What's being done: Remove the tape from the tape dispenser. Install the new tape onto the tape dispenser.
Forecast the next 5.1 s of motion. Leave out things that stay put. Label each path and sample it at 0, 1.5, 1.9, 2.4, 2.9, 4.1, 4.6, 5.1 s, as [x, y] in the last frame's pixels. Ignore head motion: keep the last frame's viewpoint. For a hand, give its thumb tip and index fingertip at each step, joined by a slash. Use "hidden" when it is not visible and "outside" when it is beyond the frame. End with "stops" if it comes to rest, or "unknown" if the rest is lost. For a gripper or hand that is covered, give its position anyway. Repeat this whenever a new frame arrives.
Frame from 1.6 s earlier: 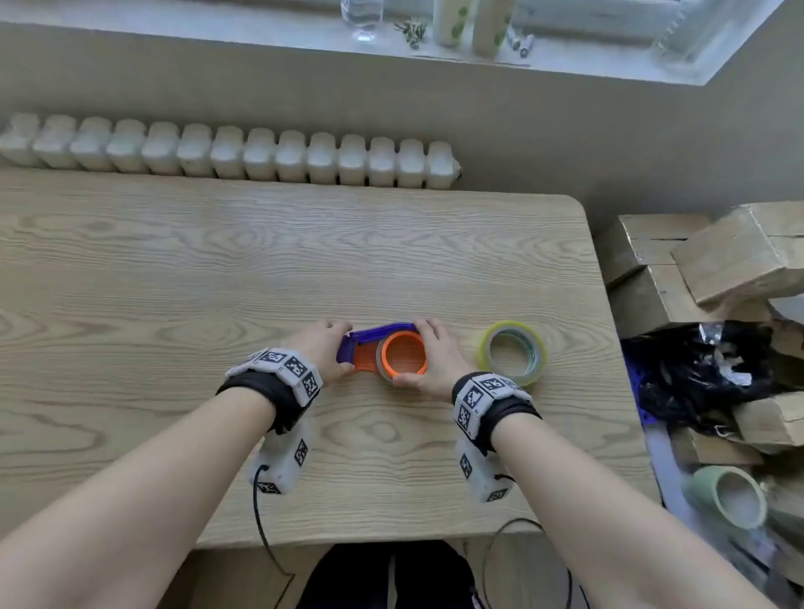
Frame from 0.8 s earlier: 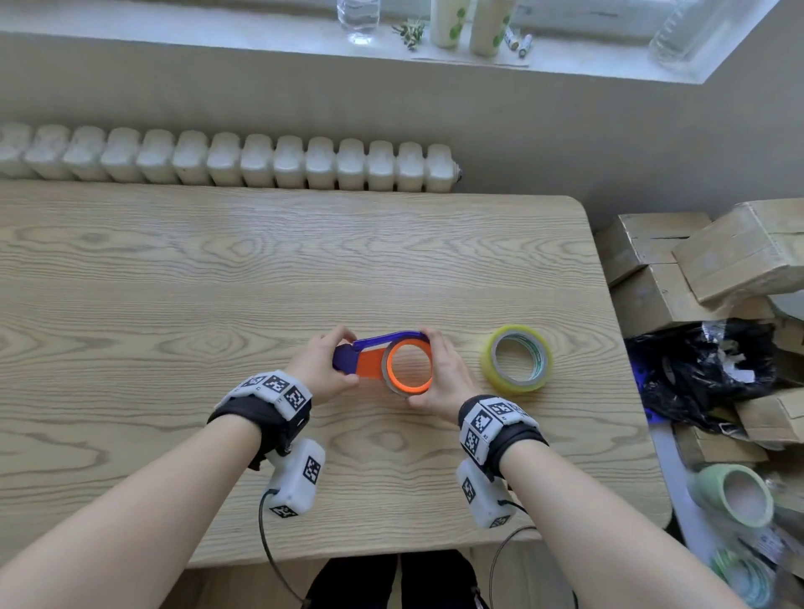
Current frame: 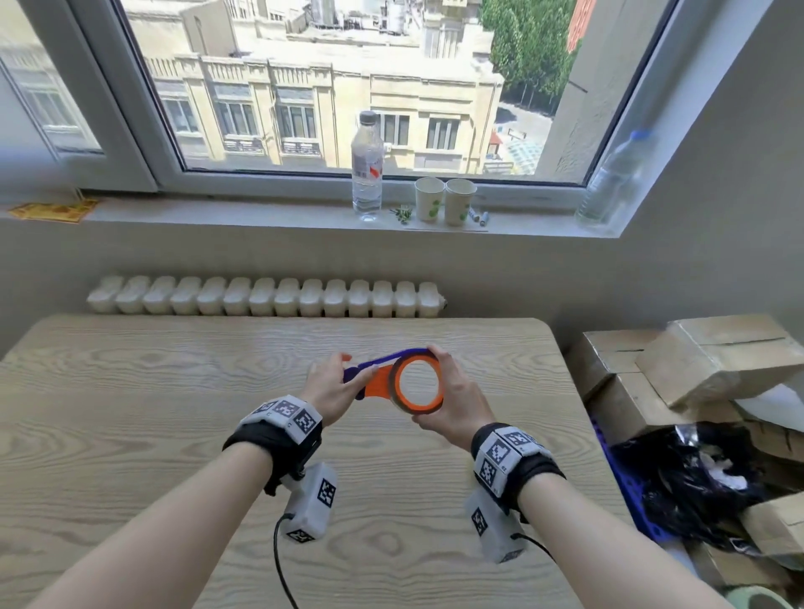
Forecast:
orange and blue tape dispenser: [392, 378] [368, 382] [345, 385] [346, 400] [385, 412] [401, 393] [424, 370] [427, 361]
nearly empty brown tape roll: [417, 383] [422, 365] [428, 388] [409, 423] stops
full yellowish tape roll: [497, 448] [497, 448] [497, 448] [497, 448] [497, 448] [477, 369] [458, 364] [454, 365]
left hand: [374, 365]/[348, 360] [357, 365]/[352, 371] [329, 367]/[325, 377] [326, 384]/[328, 393] [361, 397]/[369, 403] [387, 373]/[382, 384] [408, 356]/[403, 357] [412, 341]/[408, 340]
right hand: [418, 418]/[428, 345] [409, 397]/[439, 342] [419, 413]/[446, 367] [405, 447]/[424, 403] [450, 454]/[477, 404] [453, 401]/[486, 343] [437, 400]/[469, 324] [434, 404]/[464, 325]

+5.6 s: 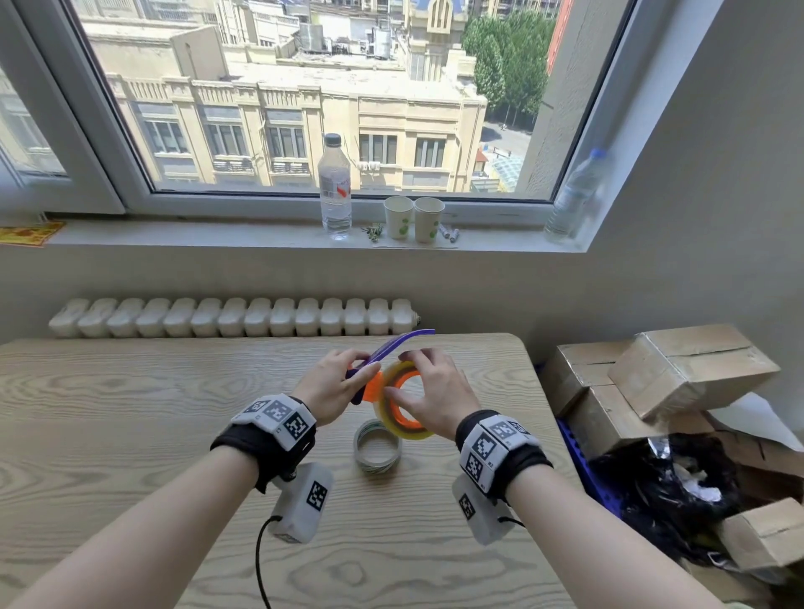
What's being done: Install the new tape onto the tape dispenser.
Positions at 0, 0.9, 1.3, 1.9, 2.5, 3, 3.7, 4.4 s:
orange and blue tape dispenser: [386, 383] [384, 389] [393, 354] [397, 326] [402, 321] [394, 318] [400, 327] [398, 319]
full yellowish tape roll: [407, 399] [403, 402] [400, 382] [389, 362] [385, 358] [393, 358] [401, 368] [401, 357]
left hand: [378, 361]/[373, 353] [372, 358]/[379, 360] [345, 300]/[361, 327] [398, 363]/[410, 348] [390, 336]/[402, 338] [381, 348]/[397, 348] [389, 352]/[406, 351] [387, 347]/[404, 349]
right hand: [384, 386]/[400, 354] [416, 379]/[419, 355] [417, 369]/[419, 364] [402, 363]/[401, 361] [397, 340]/[386, 337] [400, 338]/[388, 340] [402, 335]/[391, 347] [396, 366]/[392, 344]

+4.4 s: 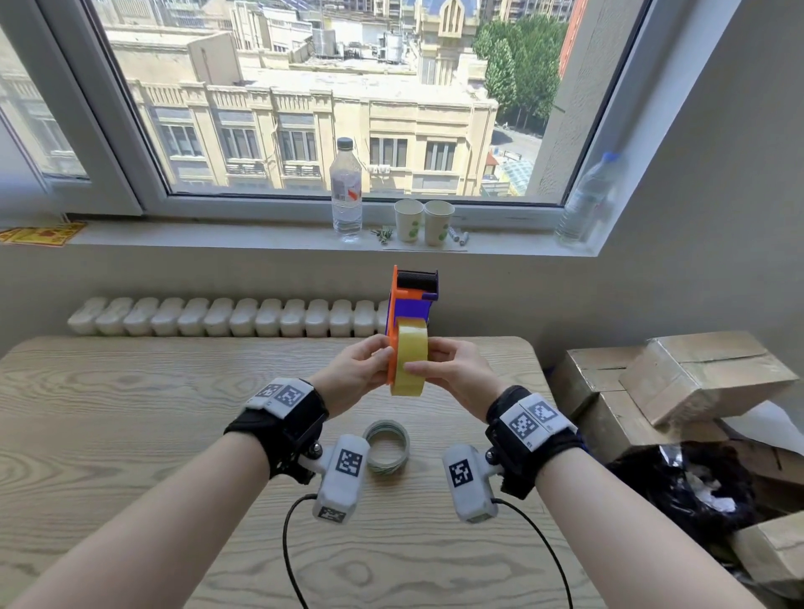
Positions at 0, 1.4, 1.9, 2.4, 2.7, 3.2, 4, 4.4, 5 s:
orange and blue tape dispenser: [407, 320] [409, 320] [406, 335] [403, 344] [400, 344] [397, 342] [400, 348] [397, 367] [396, 380]
full yellowish tape roll: [410, 358] [410, 358] [402, 375] [393, 381] [388, 383] [385, 382] [390, 386] [379, 383] [374, 392]
left hand: [396, 348]/[413, 350] [396, 345]/[411, 346] [396, 349]/[406, 359] [412, 375]/[410, 359] [403, 381]/[403, 358] [403, 380]/[402, 356] [403, 392]/[409, 367] [391, 372]/[395, 371] [389, 381]/[389, 378]
right hand: [405, 367]/[401, 345] [398, 366]/[402, 345] [405, 340]/[416, 355] [402, 358]/[399, 335] [401, 357]/[396, 341] [402, 358]/[391, 341] [409, 357]/[411, 356] [408, 344]/[406, 346] [401, 346]/[406, 347]

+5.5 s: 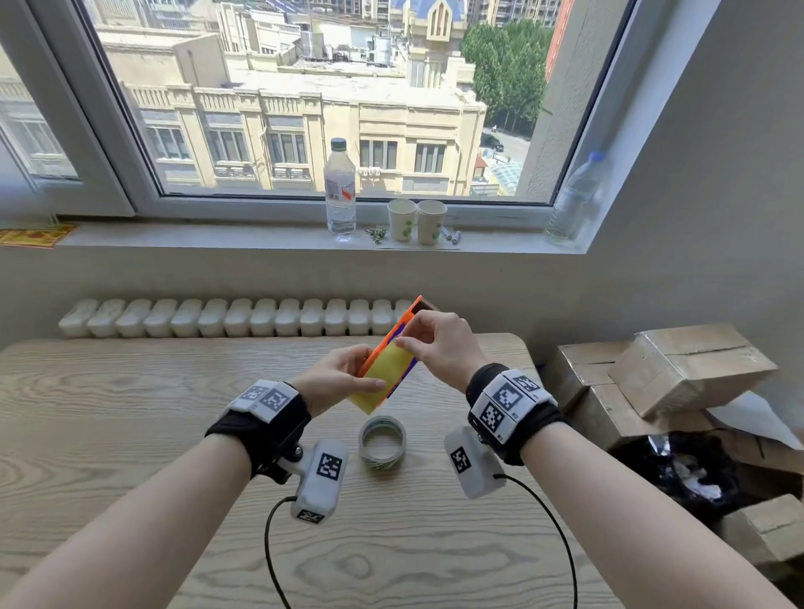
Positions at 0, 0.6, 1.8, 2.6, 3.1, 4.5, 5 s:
left hand: [384, 387]/[389, 365] [389, 381]/[390, 352] [392, 384]/[392, 353] [399, 381]/[400, 358] [398, 372]/[397, 363] [388, 363]/[385, 367] [384, 361]/[377, 368]
right hand: [396, 341]/[401, 341] [407, 341]/[398, 320] [412, 338]/[419, 320] [405, 337]/[403, 338] [413, 336]/[411, 338] [430, 320]/[427, 323] [439, 307]/[437, 312]

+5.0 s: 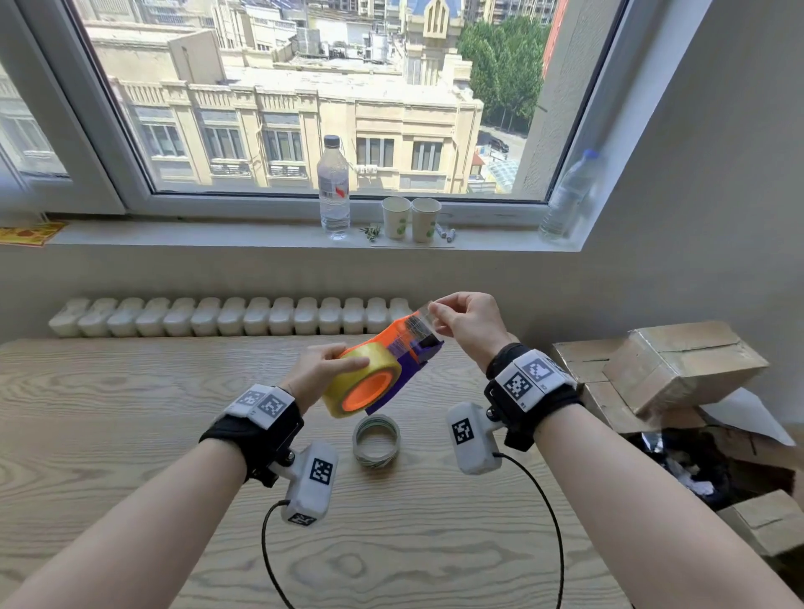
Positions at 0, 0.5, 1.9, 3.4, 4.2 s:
orange and blue tape dispenser: [392, 358] [392, 351] [391, 349] [434, 355] [449, 447]
full yellowish tape roll: [361, 379] [359, 372] [358, 371] [420, 380] [445, 468]
left hand: [376, 360]/[368, 367] [382, 348]/[376, 352] [377, 344]/[372, 354] [417, 377]/[407, 343] [424, 470]/[428, 446]
right hand: [431, 305]/[429, 310] [437, 302]/[437, 309] [453, 305]/[448, 313] [438, 368]/[445, 368] [458, 460]/[466, 459]

